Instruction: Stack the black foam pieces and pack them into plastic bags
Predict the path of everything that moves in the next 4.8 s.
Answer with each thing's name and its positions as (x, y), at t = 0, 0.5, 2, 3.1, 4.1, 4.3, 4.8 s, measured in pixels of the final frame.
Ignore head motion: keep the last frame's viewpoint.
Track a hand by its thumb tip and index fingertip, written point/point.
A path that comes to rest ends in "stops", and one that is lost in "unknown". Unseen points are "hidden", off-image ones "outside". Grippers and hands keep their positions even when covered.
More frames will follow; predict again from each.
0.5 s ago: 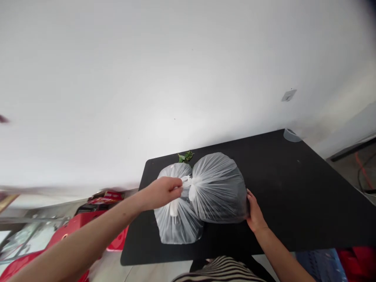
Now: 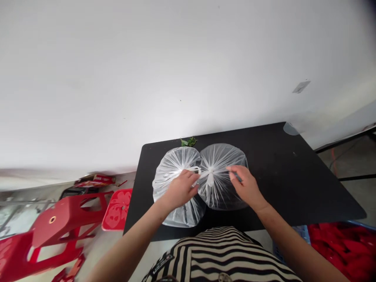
translucent plastic bag of black foam pieces: (223, 176) (219, 177) (222, 176) (222, 177) (218, 178) (216, 178) (210, 177)
knotted plastic bag of black foam pieces: (178, 186) (168, 186) (174, 184) (174, 184) (169, 185) (168, 185) (163, 184)
left hand: (198, 186)/(201, 179) (197, 188)/(201, 177) (215, 189)/(214, 186) (205, 215)/(207, 210) (187, 176)/(187, 172) (186, 173)/(182, 164) (187, 173)/(182, 165)
right hand: (233, 175)/(228, 169) (210, 183)/(215, 181) (225, 179)/(226, 182) (226, 135)/(225, 134) (212, 175)/(210, 173) (217, 173)/(211, 171) (195, 167)/(195, 160)

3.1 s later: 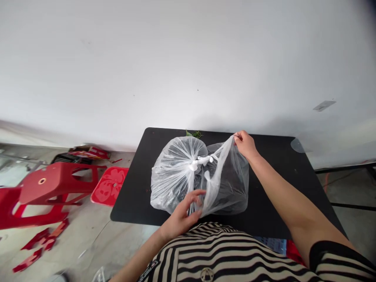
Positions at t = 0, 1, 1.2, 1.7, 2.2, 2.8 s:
translucent plastic bag of black foam pieces: (224, 179) (221, 179) (219, 178) (214, 177) (210, 181) (212, 182)
knotted plastic bag of black foam pieces: (176, 174) (171, 176) (169, 175) (166, 173) stops
left hand: (203, 213)/(205, 209) (189, 170)/(190, 167) (189, 167)/(186, 157) (190, 167)/(187, 158) (195, 169)/(192, 151) (195, 163)/(197, 154)
right hand: (237, 138)/(235, 137) (215, 175)/(213, 172) (220, 174)/(214, 171) (202, 164)/(202, 157) (204, 160)/(199, 161) (194, 183)/(195, 178)

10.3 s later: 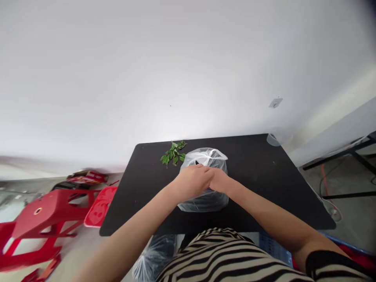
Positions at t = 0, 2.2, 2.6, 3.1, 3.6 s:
translucent plastic bag of black foam pieces: (203, 180) (198, 180) (167, 187) (154, 180) (162, 175)
left hand: (210, 184)/(208, 184) (152, 195)/(154, 202) (113, 193)/(121, 194) (119, 185)/(132, 178) (165, 192)/(168, 188)
right hand: (203, 177)/(199, 176) (212, 179)/(206, 181) (181, 198)/(174, 197) (118, 231)/(112, 235) (172, 160)/(173, 155)

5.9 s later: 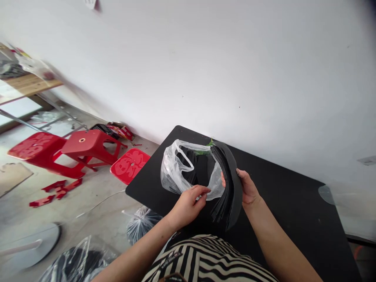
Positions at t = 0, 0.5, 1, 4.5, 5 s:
stack of black foam pieces: (229, 184) (206, 173) (214, 195) (239, 197) (236, 202)
left hand: (206, 196)/(212, 193) (217, 185)/(216, 173) (196, 180)/(220, 185) (236, 197)/(244, 205) (233, 193)/(245, 200)
right hand: (234, 169)/(223, 174) (215, 186)/(212, 171) (228, 213)/(222, 197) unknown

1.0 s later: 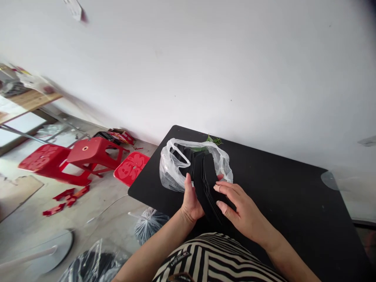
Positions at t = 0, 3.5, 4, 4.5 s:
stack of black foam pieces: (209, 188) (239, 189) (235, 195) (238, 199)
left hand: (190, 174)/(215, 178) (235, 190)/(244, 197) (232, 186)/(244, 193) (236, 192)/(246, 196)

